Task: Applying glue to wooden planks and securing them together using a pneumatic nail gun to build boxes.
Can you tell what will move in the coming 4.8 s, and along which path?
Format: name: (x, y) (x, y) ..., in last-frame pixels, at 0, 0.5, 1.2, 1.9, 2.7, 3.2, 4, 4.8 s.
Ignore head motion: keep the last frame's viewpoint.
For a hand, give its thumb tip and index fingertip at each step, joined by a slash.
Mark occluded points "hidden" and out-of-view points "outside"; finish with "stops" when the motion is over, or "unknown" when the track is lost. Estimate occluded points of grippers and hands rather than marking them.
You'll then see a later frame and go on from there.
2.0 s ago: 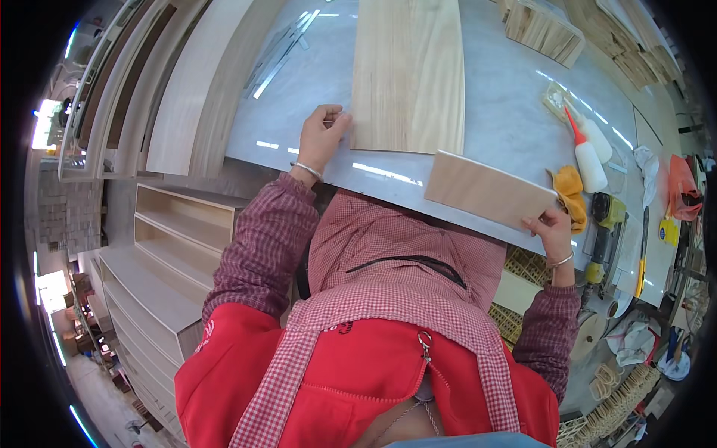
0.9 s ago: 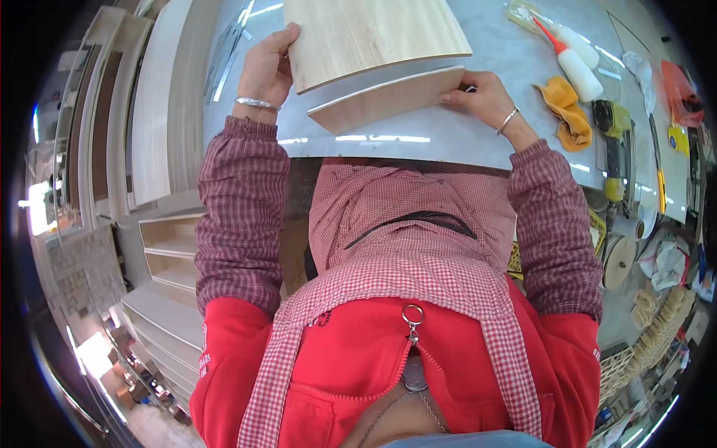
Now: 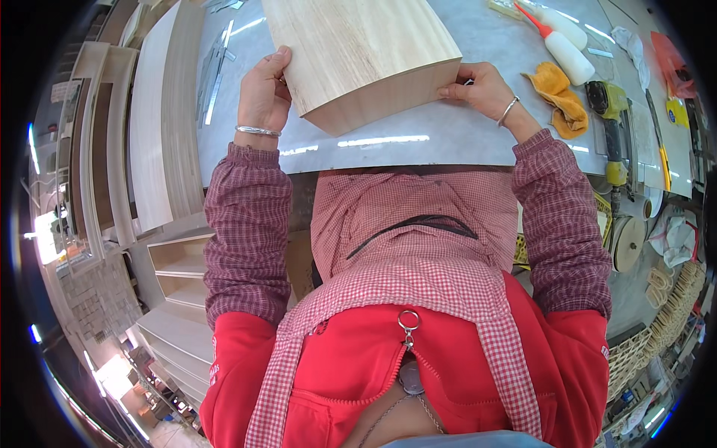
long wooden plank: (356, 34) (357, 35) (359, 44) (363, 41) (361, 41) (362, 42) stops
small wooden panel: (381, 97) (382, 99) (387, 105) (390, 102) (388, 102) (388, 101) (408, 100) (413, 101)
left hand: (281, 50)/(291, 53) (284, 58)/(293, 62) (319, 124)/(306, 101) (310, 122)/(303, 103) unknown
right hand: (443, 93)/(439, 80) (450, 89)/(444, 73) (460, 73)/(451, 54) (467, 76)/(466, 60) (464, 76)/(465, 67) (464, 77)/(465, 66) (456, 76)/(446, 58) (457, 81)/(448, 65)

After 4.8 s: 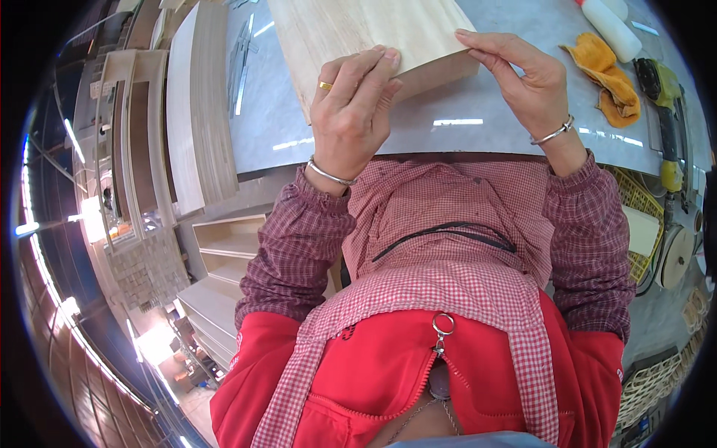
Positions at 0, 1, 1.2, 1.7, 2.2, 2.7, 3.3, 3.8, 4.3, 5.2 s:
long wooden plank: (364, 22) (369, 38) (369, 38) (370, 35) (364, 18) (370, 3) outside outside (362, 4) (373, 16)
small wooden panel: (426, 78) (399, 84) (398, 86) (405, 82) (420, 76) (423, 73) (421, 75) (422, 72) (419, 75) (425, 71)
left hand: (397, 80)/(398, 56) (359, 96)/(323, 72) (357, 96)/(324, 72) (359, 91)/(347, 63) (391, 75)/(393, 45) (383, 74)/(389, 44) stops
right hand: (478, 53)/(462, 35) (481, 48)/(467, 30) (481, 48)/(467, 30) (484, 49)/(468, 29) (478, 49)/(457, 30) (480, 48)/(473, 31) (471, 47)/(467, 32) (472, 46)/(471, 37) (454, 45)/(439, 27) (678, 151)/(692, 137)

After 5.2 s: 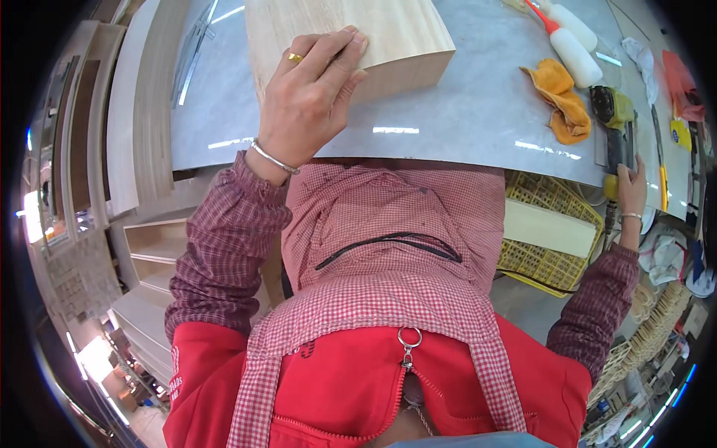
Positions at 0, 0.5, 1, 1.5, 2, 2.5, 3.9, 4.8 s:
yellow pneumatic nail gun: (614, 132) (628, 132) (555, 102) (576, 98) (601, 127) (611, 119) stops
left hand: (354, 72)/(365, 43) (366, 66)/(370, 39) (373, 65)/(373, 38) (370, 65)/(370, 40) (362, 69)/(372, 42) (352, 74)/(367, 45) (345, 75)/(361, 46) (355, 71)/(362, 44)
right hand: (620, 163)/(637, 151) (621, 154)/(630, 143) (558, 130)/(562, 131) (573, 129)/(574, 135) (597, 156)/(616, 127) (603, 135)/(623, 122) (435, 55)/(425, 40) (604, 147)/(618, 130)

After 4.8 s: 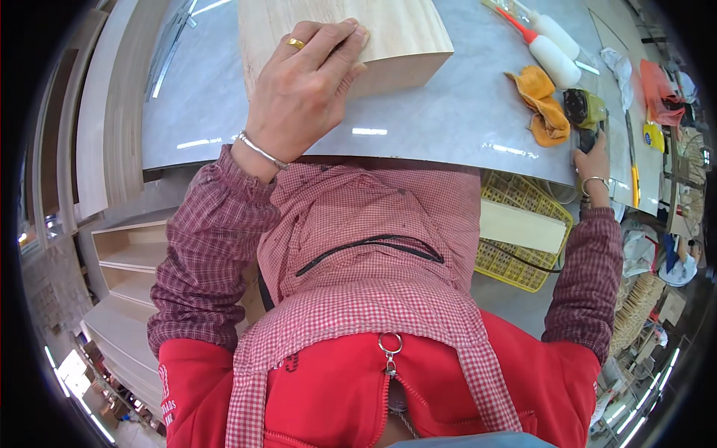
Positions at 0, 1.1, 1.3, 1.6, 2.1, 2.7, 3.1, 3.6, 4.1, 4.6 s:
long wooden plank: (347, 11) (356, 10) (355, 10) (356, 10) (365, 10) (372, 6) (371, 8) (359, 17) (349, 12) (350, 4)
small wooden panel: (387, 74) (401, 78) (400, 77) (402, 76) (404, 74) (412, 75) (410, 74) (373, 78) (363, 81) (362, 76)
yellow pneumatic nail gun: (586, 125) (586, 94) (586, 93) (588, 91) (590, 91) (567, 89) (549, 89) (557, 91) (494, 71) (501, 63)
left hand: (352, 63)/(364, 35) (375, 61)/(379, 37) (376, 61)/(378, 37) (374, 59)/(380, 34) (373, 55)/(383, 27) (382, 56)/(390, 31) (384, 54)/(392, 27) (329, 65)/(327, 39) (339, 63)/(331, 43) (344, 61)/(337, 39)
right hand: (581, 151)/(595, 136) (581, 137)/(567, 122) stops

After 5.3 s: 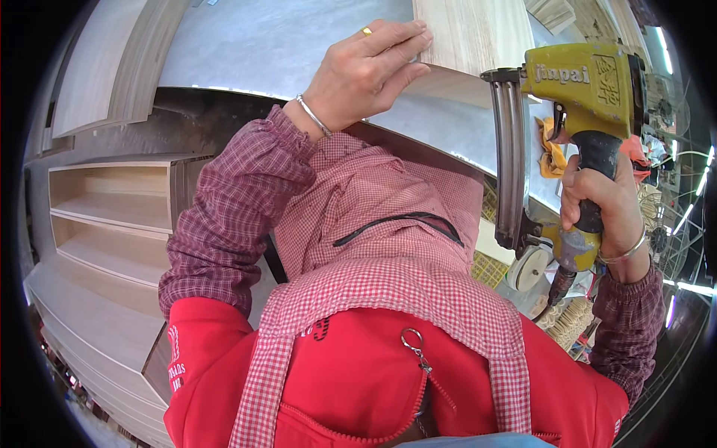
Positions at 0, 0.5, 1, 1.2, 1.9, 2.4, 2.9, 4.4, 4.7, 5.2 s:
long wooden plank: (470, 25) (470, 21) (469, 23) (469, 25) (469, 22) (476, 18) (478, 7) outside outside outside
small wooden panel: (454, 86) (451, 85) (451, 86) (450, 85) (449, 86) (444, 85) (436, 83) (414, 95) (401, 92) hidden
yellow pneumatic nail gun: (577, 137) (574, 137) (574, 133) (575, 134) (576, 133) (572, 129) (559, 112) (572, 174) (570, 164) (584, 175)
left hand: (420, 65)/(435, 38) (417, 70)/(434, 39) (413, 69)/(433, 41) (415, 72)/(431, 41) (418, 67)/(412, 64) (432, 30)/(430, 29) (439, 28)/(437, 27) outside outside unknown
right hand: (573, 182)/(564, 162) (569, 178)/(558, 155) (569, 179)/(565, 166) (570, 180)/(566, 170) (572, 179)/(567, 167) (571, 181)/(568, 167) (557, 175)/(549, 159) (564, 190)/(578, 181) (560, 175)/(577, 171) (625, 139)/(652, 130)

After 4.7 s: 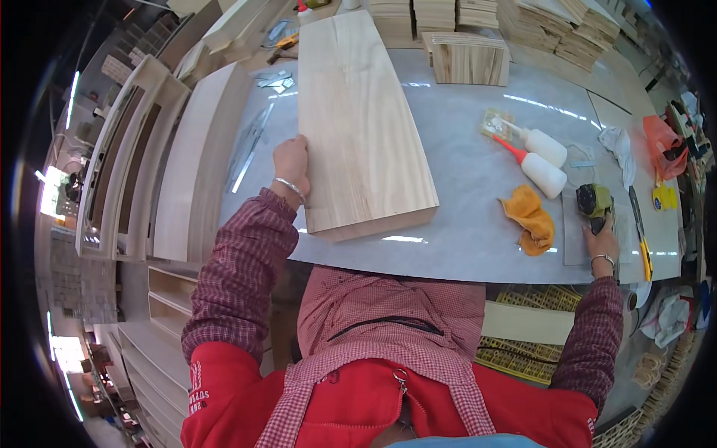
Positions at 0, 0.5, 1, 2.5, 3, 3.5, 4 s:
long wooden plank: (358, 118) (317, 91) (391, 202) (368, 132) (368, 132) (368, 132) (381, 160)
small striped wooden panel: (472, 65) (472, 65) (472, 65) (472, 69) (473, 74) (488, 125) (506, 182)
left hand: (298, 139)/(309, 143) (206, 136)/(212, 143) (305, 105)/(303, 88) (449, 79)/(440, 76) (457, 83)/(451, 79) (506, 190)/(514, 169) (348, 222)/(337, 203)
right hand: (590, 230)/(608, 214) (578, 162)/(596, 120) (522, 231)/(534, 233) (505, 86)/(514, 81) (511, 90)/(514, 86) (514, 167)/(510, 157) (537, 215)/(536, 199)

